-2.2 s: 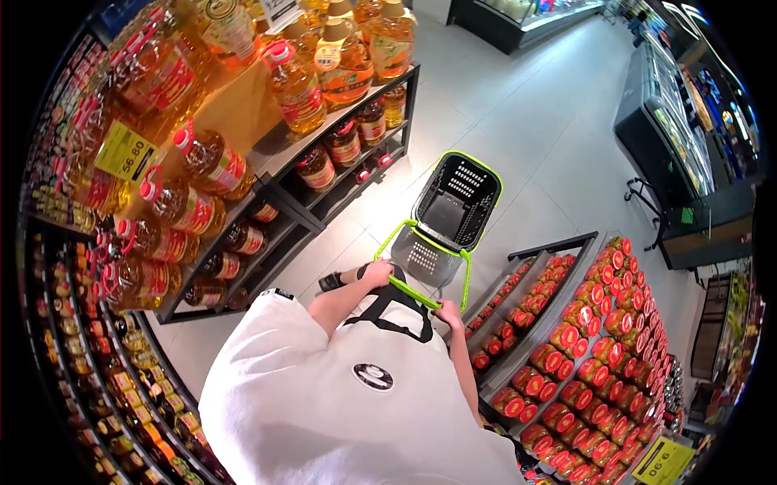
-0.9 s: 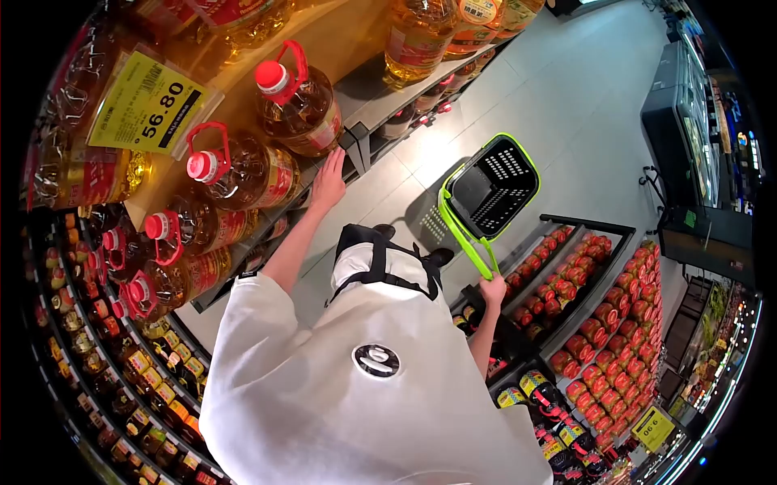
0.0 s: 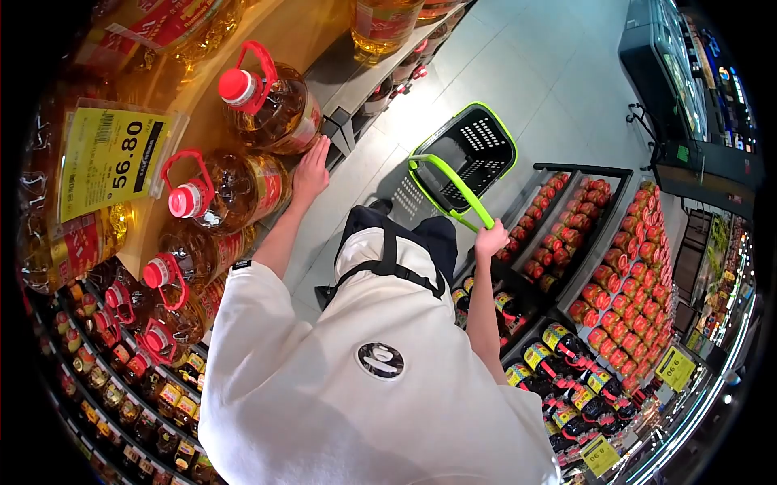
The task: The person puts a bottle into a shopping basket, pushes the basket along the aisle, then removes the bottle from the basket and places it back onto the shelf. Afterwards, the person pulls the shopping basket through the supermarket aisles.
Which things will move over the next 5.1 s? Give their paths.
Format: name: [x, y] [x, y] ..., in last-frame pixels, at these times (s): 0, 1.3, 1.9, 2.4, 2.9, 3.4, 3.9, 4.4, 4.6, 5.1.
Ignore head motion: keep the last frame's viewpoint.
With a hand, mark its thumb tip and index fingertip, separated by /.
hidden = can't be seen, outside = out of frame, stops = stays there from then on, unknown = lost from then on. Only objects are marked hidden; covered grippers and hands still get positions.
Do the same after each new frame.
black shopping basket with green handle: [464, 160] [528, 160] [540, 169] stops
left hand: [321, 167]/[328, 140] [350, 163]/[341, 133] [353, 164]/[342, 135] [350, 165]/[341, 136] [348, 162]/[338, 135] [353, 162]/[338, 136] stops
right hand: [488, 229]/[494, 223] [496, 243]/[499, 233] [501, 242]/[506, 231] [501, 235]/[504, 226] [501, 234]/[503, 225] [491, 241]/[495, 232] [491, 238]/[495, 229] stops

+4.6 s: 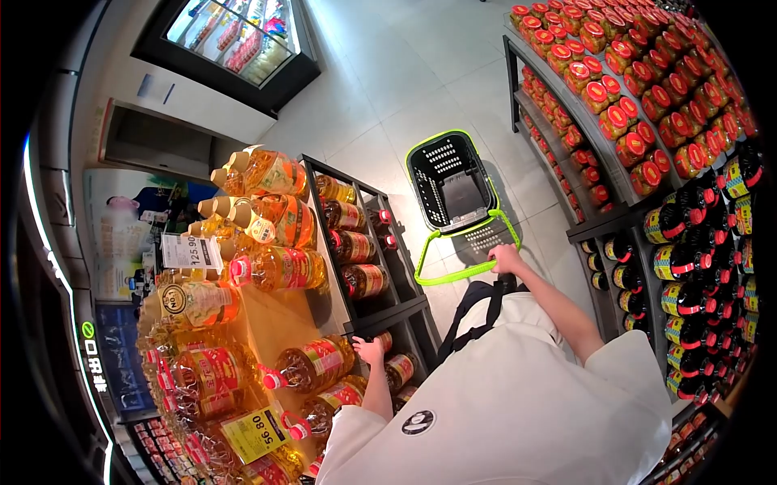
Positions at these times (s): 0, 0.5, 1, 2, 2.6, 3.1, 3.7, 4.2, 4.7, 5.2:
black shopping basket with green handle: [452, 184] [453, 183] [446, 176] [399, 151] [395, 125] [403, 91] [416, 73] [427, 86] [443, 98] [480, 115]
left hand: [374, 341]/[352, 338] [377, 339]/[352, 338] [386, 334]/[361, 329] [381, 223]/[365, 200] [375, 185]/[362, 167] [366, 148]/[359, 133] [367, 117]/[369, 105] [363, 100]/[371, 92] [400, 102]/[405, 100] [436, 103]/[437, 106]
right hand: [495, 271]/[491, 262] [494, 270]/[489, 262] [481, 268]/[478, 258] [425, 230]/[425, 224] [414, 201]/[418, 195] [402, 165]/[405, 166] [386, 136]/[397, 138] [360, 129]/[366, 138] [373, 107]/[371, 115] [399, 112]/[399, 122]

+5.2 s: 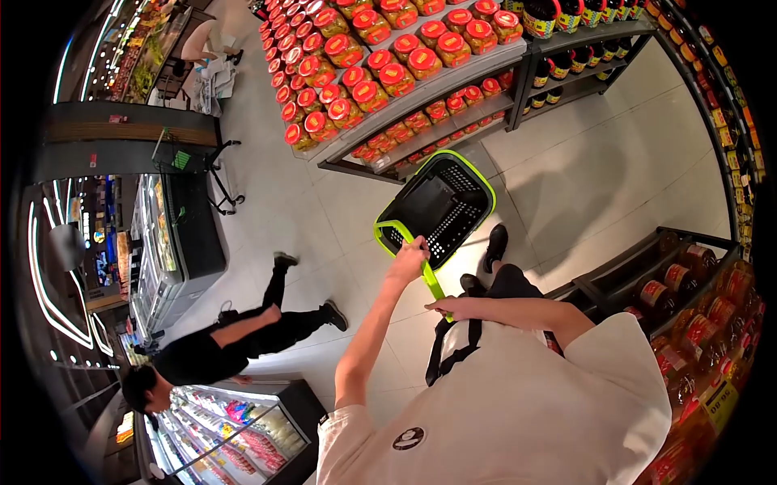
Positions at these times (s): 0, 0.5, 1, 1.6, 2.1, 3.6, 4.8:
black shopping basket with green handle: [438, 210] [466, 184] [475, 176] [504, 172] [550, 176] [615, 150] [632, 112]
left hand: [424, 263]/[427, 261] [442, 227]/[443, 228] [414, 218]/[417, 217] [421, 221]/[424, 216] [449, 191]/[454, 183] [504, 189]/[507, 184] [532, 138]/[539, 138]
right hand: [425, 308]/[437, 309] [423, 281]/[432, 283] [427, 255]/[436, 257] [426, 254]/[438, 257] [450, 221]/[452, 224] [516, 227]/[520, 225] [560, 186]/[561, 193]

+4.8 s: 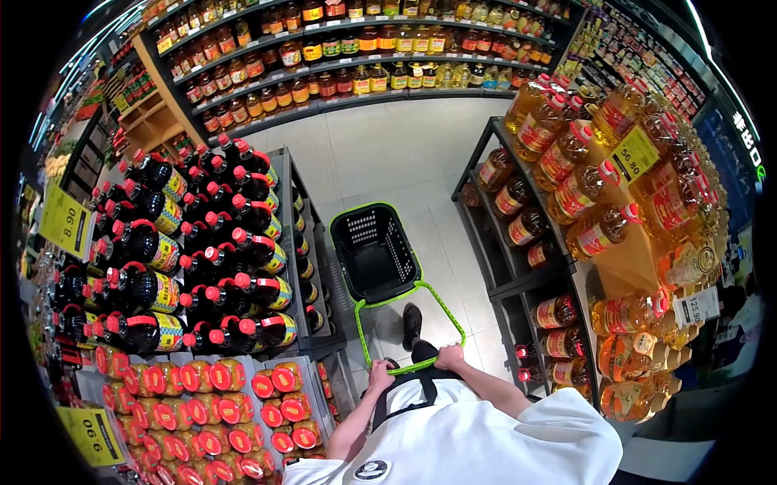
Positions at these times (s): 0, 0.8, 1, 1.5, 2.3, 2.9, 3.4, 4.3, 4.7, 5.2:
black shopping basket with green handle: [376, 253] [397, 200] [402, 187] [404, 162] [426, 136] [441, 123] [443, 116] [462, 98] [482, 98] [500, 99]
left hand: [391, 376]/[392, 370] [354, 280]/[359, 267] [356, 265]/[362, 253] [341, 218]/[349, 209] [370, 192]/[369, 182] [382, 166]/[379, 165] [376, 150]/[377, 149] [399, 108]/[400, 109] [421, 103]/[424, 104] [443, 100]/[445, 100]
right hand: [440, 362]/[445, 359] [410, 287]/[413, 292] [410, 275]/[411, 280] [379, 240]/[381, 246] [387, 205]/[393, 210] [409, 177]/[414, 182] [400, 155]/[405, 162] [412, 123]/[417, 130] [435, 121]/[439, 127] [455, 118]/[458, 122]

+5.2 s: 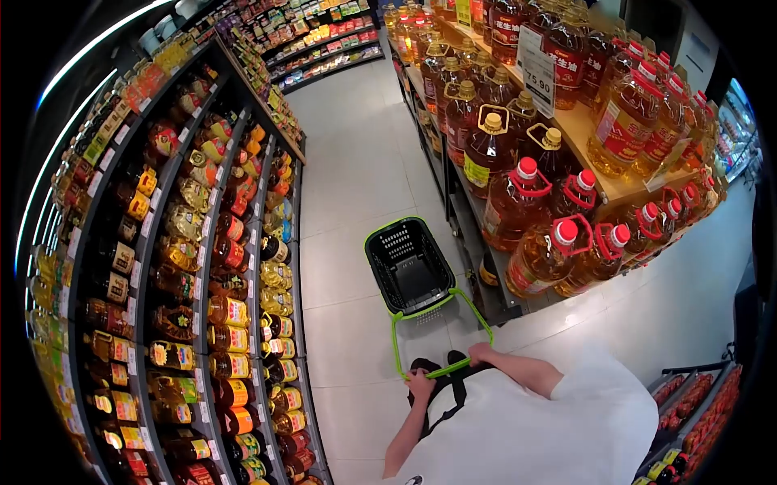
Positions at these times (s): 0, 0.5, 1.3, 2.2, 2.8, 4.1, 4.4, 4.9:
black shopping basket with green handle: [409, 267] [384, 242] [370, 217] [375, 166] [362, 151] [359, 111] [360, 102] [353, 90]
left hand: [432, 379]/[427, 374] [396, 356]/[397, 352] [365, 317]/[367, 316] [366, 245]/[363, 245] [352, 223]/[347, 224] [338, 164]/[337, 166] [346, 151]/[344, 153] [341, 131]/[340, 132]
right hand: [473, 365]/[474, 359] [445, 344]/[450, 339] [421, 306]/[424, 303] [405, 237]/[409, 235] [390, 217]/[391, 216] [372, 159]/[374, 161] [376, 145]/[378, 146] [373, 123]/[375, 124]

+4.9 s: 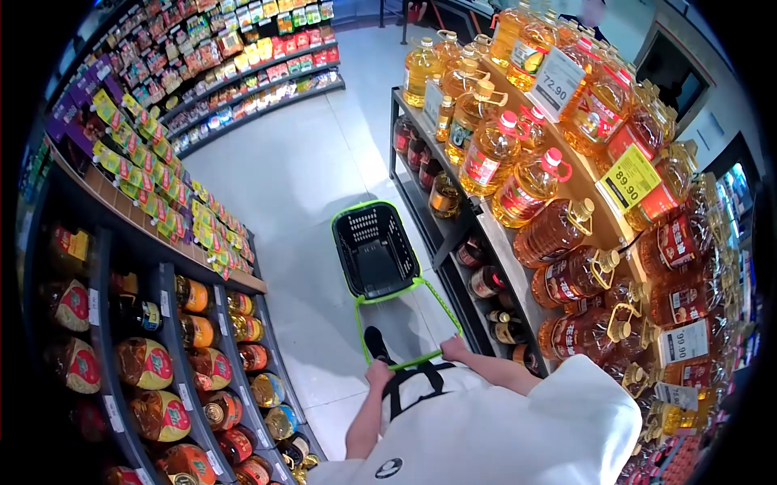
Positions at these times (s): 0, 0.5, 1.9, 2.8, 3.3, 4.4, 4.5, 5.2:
black shopping basket with green handle: [376, 251] [359, 216] [360, 144] [336, 112] [342, 94] [365, 74] [367, 74] [384, 67]
left hand: [391, 373]/[387, 371] [359, 335]/[357, 333] [346, 231]/[342, 233] [299, 163]/[303, 156] [306, 132]/[305, 127] [317, 94]/[317, 93] [317, 90]/[318, 89] [328, 83]/[327, 83]
right hand: [446, 357]/[447, 353] [416, 322]/[418, 318] [397, 224]/[399, 222] [337, 169]/[345, 171] [325, 141]/[337, 147] [326, 109]/[332, 114] [325, 108]/[331, 113] [332, 90]/[336, 96]

